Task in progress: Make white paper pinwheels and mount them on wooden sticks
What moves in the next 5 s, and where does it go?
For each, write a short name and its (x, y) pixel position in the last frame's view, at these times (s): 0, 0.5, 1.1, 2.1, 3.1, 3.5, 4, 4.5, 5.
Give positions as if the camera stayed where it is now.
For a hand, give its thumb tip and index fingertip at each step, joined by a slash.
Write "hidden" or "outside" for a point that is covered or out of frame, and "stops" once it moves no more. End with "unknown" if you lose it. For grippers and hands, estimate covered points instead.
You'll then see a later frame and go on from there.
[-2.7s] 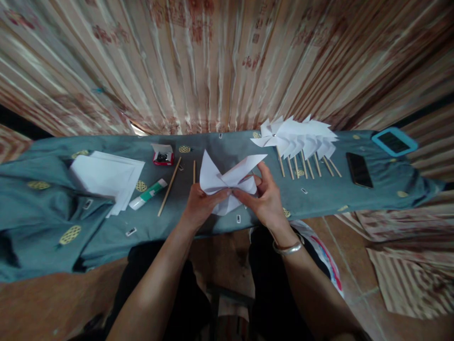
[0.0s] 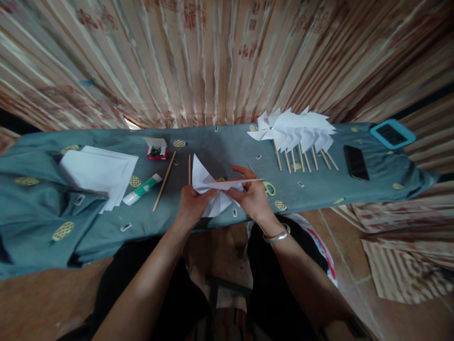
right hand: (224, 189)/(229, 168) (223, 190)/(228, 172) (223, 192)/(227, 175) (222, 191)/(227, 176) (221, 194)/(226, 176) (220, 192)/(224, 178) (220, 192)/(223, 179) (220, 191)/(223, 179) (220, 194)/(226, 177)

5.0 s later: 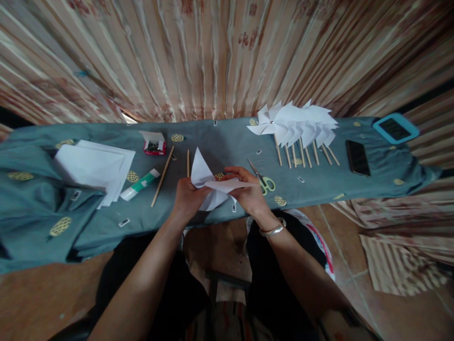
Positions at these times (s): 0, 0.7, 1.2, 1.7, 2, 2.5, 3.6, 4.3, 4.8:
white paper pinwheel: (216, 187) (220, 194) (220, 198) (221, 198) (222, 197) (216, 191) (221, 190) (222, 189) (232, 205)
wooden stick: (188, 166) (188, 166) (188, 166) (188, 166) (188, 166) (188, 166) (188, 166) (188, 166) (188, 179)
left hand: (218, 185)/(216, 183) (218, 189)/(214, 184) (217, 189)/(215, 189) (218, 191)/(216, 189) (219, 194)/(215, 191) (221, 196)/(218, 190) (224, 193)/(219, 187) (211, 199)/(208, 184) (189, 180)/(188, 167)
right hand: (218, 189)/(225, 172) (225, 192)/(227, 169) (225, 196)/(225, 172) (223, 195)/(225, 172) (225, 195)/(225, 173) (221, 195)/(223, 180) (221, 196)/(222, 186) (229, 192)/(231, 178) (239, 204)/(236, 187)

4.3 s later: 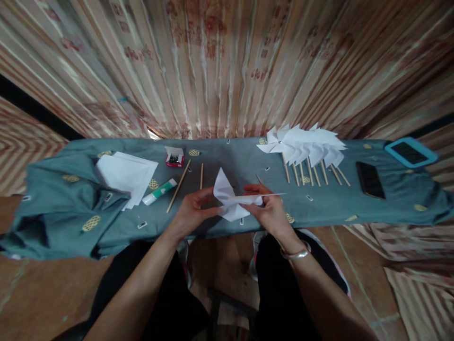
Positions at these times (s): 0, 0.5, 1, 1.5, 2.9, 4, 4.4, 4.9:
white paper pinwheel: (233, 200) (243, 214) (245, 218) (248, 214) (240, 197) (238, 193) (242, 214) (257, 213)
wooden stick: (201, 180) (201, 189) (230, 188) (235, 196) (237, 169) (220, 174) (224, 181) (239, 194)
left hand: (223, 209)/(221, 195) (203, 190)/(202, 178) (223, 195)/(224, 192) (227, 204)/(229, 203) (239, 200)/(233, 190) (219, 179)/(228, 180) (223, 188)/(222, 184) (230, 201)/(231, 202)
right hand: (239, 203)/(242, 191) (248, 214)/(246, 198) (253, 216)/(250, 194) (253, 210)/(253, 190) (241, 201)/(240, 196) (244, 199)/(247, 188) (247, 214)/(246, 197) (260, 209)/(264, 189)

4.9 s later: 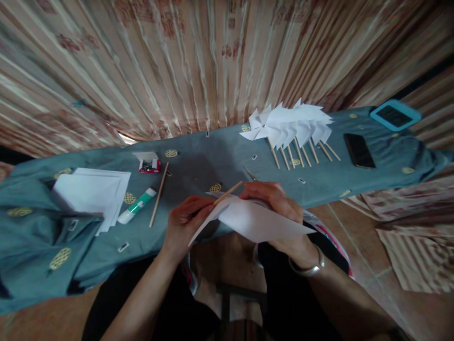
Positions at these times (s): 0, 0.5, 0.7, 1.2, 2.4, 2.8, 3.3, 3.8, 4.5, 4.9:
white paper pinwheel: (245, 216) (250, 215) (250, 216) (249, 213) (249, 213) (250, 212) (250, 211) (249, 200) (241, 203) (238, 218)
wooden stick: (223, 196) (227, 197) (227, 197) (227, 198) (228, 198) (228, 197) (237, 192) (239, 187) (225, 223) (221, 243)
left hand: (214, 207)/(217, 205) (218, 207)/(219, 203) (218, 207)/(218, 205) (218, 207)/(217, 206) (217, 206)/(219, 207) (217, 207)/(219, 207) (218, 209)/(220, 208) (213, 207)/(216, 207) (223, 228)/(228, 222) (224, 249)/(227, 241)
right hand: (246, 213)/(246, 190) (249, 210)/(249, 188) (248, 210)/(247, 189) (249, 208)/(251, 185) (248, 208)/(250, 185) (248, 208)/(251, 186) (250, 205)/(251, 182) (244, 197)/(249, 180) (247, 205)/(247, 189) (241, 219)/(238, 204)

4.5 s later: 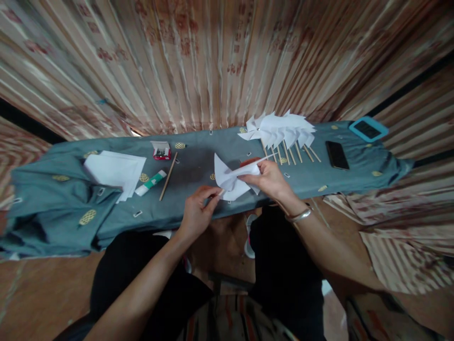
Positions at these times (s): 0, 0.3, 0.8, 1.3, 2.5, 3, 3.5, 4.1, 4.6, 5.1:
white paper pinwheel: (233, 178) (231, 187) (215, 199) (211, 202) (212, 198) stops
wooden stick: (221, 192) (217, 205) (209, 243) (211, 237) (214, 229) (214, 231) (214, 231) (217, 231) (216, 236) (216, 238)
left hand: (219, 196)/(224, 193) (219, 210)/(222, 205) (217, 225)/(215, 220) (217, 221)/(215, 217) (219, 220)/(216, 216) (219, 220)/(217, 217) (217, 221)/(215, 215) (221, 223)/(216, 213) (221, 219)/(218, 214) (221, 216)/(223, 217)
right hand: (238, 177)/(239, 169) (233, 187)/(232, 180) (220, 199)/(217, 192) (219, 198)/(216, 191) unknown

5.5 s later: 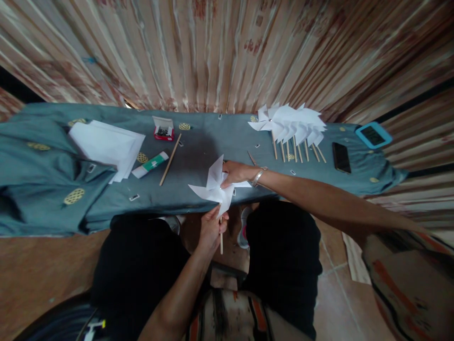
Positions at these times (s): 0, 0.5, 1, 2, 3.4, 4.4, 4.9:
white paper pinwheel: (218, 188) (218, 187) (217, 187) (218, 187) (228, 176) (222, 125) (221, 127)
wooden stick: (221, 229) (221, 229) (222, 232) (223, 236) (228, 222) (224, 168) (222, 171)
left hand: (228, 208)/(227, 212) (228, 207)/(226, 210) (228, 207)/(226, 214) (229, 205)/(229, 204) (235, 203)/(233, 206) (228, 152)/(228, 155) (228, 155)/(228, 158)
right hand: (224, 188)/(217, 183) (224, 188)/(217, 182) (223, 188)/(219, 182) (222, 188)/(221, 183) (246, 156)/(247, 152) (221, 180)/(222, 181) (219, 185)/(219, 185)

